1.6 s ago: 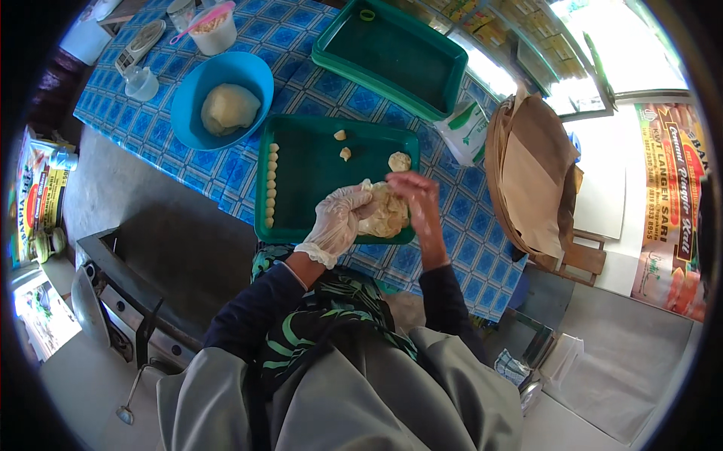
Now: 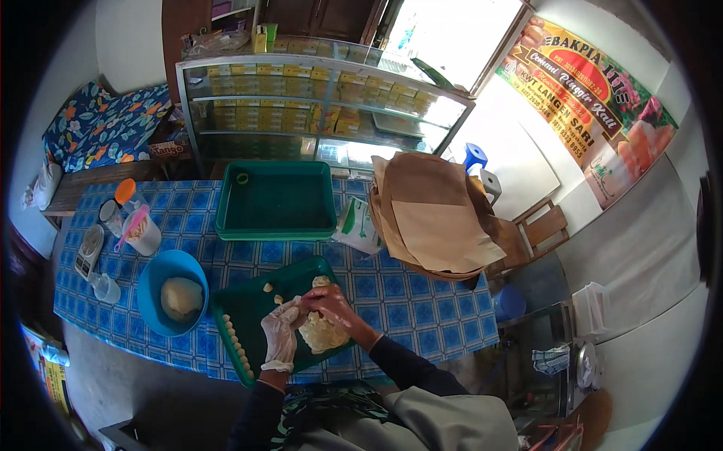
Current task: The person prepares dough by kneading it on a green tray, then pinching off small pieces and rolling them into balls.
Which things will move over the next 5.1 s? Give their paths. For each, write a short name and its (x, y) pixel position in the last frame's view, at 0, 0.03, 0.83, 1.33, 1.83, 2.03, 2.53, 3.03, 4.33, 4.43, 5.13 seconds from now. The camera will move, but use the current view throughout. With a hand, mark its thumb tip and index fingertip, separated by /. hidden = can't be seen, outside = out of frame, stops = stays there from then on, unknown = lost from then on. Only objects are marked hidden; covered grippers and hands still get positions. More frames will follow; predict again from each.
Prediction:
small dough ball: (300, 303) (301, 303) (289, 309) (285, 310) (281, 310) (287, 317) (287, 316) (279, 316) (272, 328) (274, 328) (261, 326)
left hand: (295, 307)/(296, 301) (296, 307)/(297, 301) (281, 307)/(283, 304) (277, 304)/(279, 298) (275, 315)/(274, 307) (274, 315)/(277, 310) (287, 320)/(287, 311) (281, 335)/(262, 311) (260, 332)/(265, 325) (265, 331)/(269, 323) (229, 340)/(241, 332)
right hand: (306, 304)/(303, 299) (305, 305)/(302, 300) (315, 285)/(314, 282) (290, 313)/(286, 302) (287, 312)/(285, 306) (292, 309)/(290, 305) (294, 314)/(289, 312) (284, 313)/(279, 309) (322, 322)/(322, 317) (335, 320)/(332, 314) (266, 324)/(259, 320)

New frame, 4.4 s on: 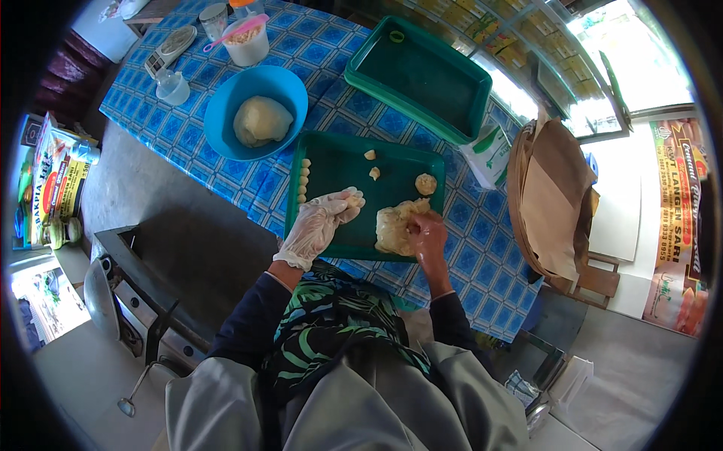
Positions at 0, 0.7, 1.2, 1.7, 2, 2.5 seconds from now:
small dough ball: (357, 201) (339, 189) hidden hidden hidden hidden
left hand: (346, 199)/(353, 193) (301, 190)/(317, 187) (146, 277)/(156, 269) (114, 293)/(117, 287) (91, 218)/(107, 209) (71, 213)/(78, 206)
right hand: (413, 225)/(414, 217) (345, 190)/(339, 183) (330, 152)/(330, 145) (230, 141)/(228, 133) (161, 177)/(159, 174) (110, 133)/(112, 131)

